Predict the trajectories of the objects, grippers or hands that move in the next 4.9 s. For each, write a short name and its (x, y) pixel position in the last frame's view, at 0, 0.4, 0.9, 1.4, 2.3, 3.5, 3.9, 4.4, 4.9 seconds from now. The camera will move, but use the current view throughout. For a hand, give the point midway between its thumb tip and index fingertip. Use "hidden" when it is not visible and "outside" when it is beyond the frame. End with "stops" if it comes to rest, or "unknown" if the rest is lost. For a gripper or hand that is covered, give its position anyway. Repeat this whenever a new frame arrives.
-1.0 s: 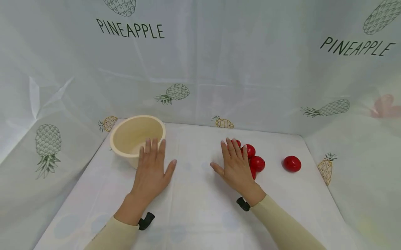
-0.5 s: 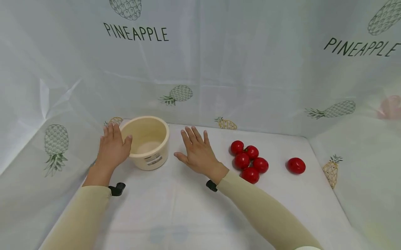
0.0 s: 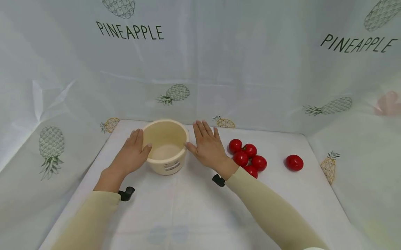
cream plastic bucket: (165, 146) (194, 162) (198, 166) stops
red tomato: (294, 162) (294, 162) (294, 162) (294, 162) (293, 162) (273, 146) (241, 135) (196, 152) (190, 161)
left hand: (144, 137) (176, 149) (177, 152) (178, 152) unknown
right hand: (190, 133) (211, 139) (217, 150) (232, 150) (300, 167) (280, 148) (246, 138) (198, 152) (191, 162)

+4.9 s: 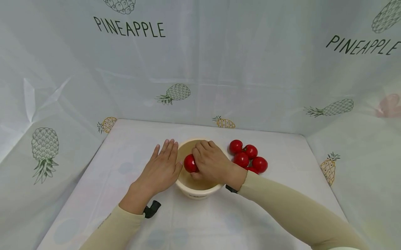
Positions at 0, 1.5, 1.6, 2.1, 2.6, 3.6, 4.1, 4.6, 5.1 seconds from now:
red tomato: (192, 163) (194, 179) stops
red tomato: (251, 171) (251, 171) (251, 171) (251, 171) (251, 171) (249, 175) (249, 168) (228, 143) (196, 155)
right hand: (192, 164) (196, 157) (204, 151) (254, 162) (254, 176) (255, 178) (255, 171) (233, 145) (199, 156)

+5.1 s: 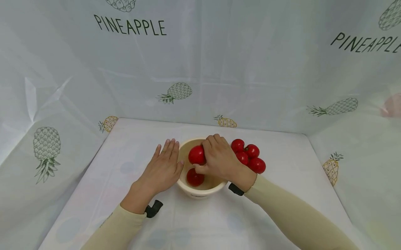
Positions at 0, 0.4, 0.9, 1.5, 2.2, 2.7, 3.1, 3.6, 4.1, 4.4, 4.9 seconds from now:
red tomato: (198, 155) (198, 156) (198, 158) (193, 168) stops
red tomato: (257, 165) (257, 165) (257, 165) (257, 165) (257, 165) (257, 165) (258, 166) (261, 166) (264, 163) (263, 161) (250, 144)
right hand: (200, 155) (199, 157) (200, 158) (201, 152) (259, 153) (264, 167) (262, 170) (265, 170) (270, 167) (269, 165) (256, 147)

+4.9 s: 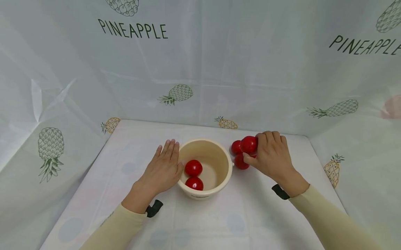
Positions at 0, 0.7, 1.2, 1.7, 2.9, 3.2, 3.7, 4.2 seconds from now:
red tomato: (249, 144) (207, 160) (208, 161) (208, 161) (209, 180) stops
right hand: (256, 148) (210, 161) (211, 162) (210, 163) (251, 154) (246, 163) stops

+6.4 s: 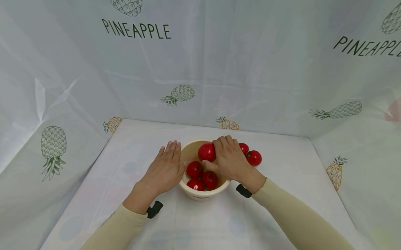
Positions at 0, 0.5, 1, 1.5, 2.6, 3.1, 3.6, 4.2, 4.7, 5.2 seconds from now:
red tomato: (207, 153) (210, 166) stops
red tomato with green stem: (254, 158) (254, 158) (254, 158) (254, 158) (252, 159) (262, 156) (263, 153) (249, 144) (223, 144) (202, 159)
right hand: (210, 154) (209, 154) (218, 146) (250, 145) (256, 161) (268, 158) (269, 154) (255, 145) (227, 144) (204, 159)

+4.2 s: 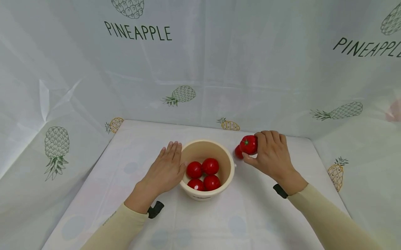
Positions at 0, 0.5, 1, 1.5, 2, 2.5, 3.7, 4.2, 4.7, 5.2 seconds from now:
red tomato with green stem: (249, 144) (223, 145) (203, 159) (199, 166) (197, 169) (192, 173) stops
right hand: (255, 145) (227, 144) (205, 159) (201, 167) (199, 170) (198, 168) (246, 145) (247, 154) (251, 157) unknown

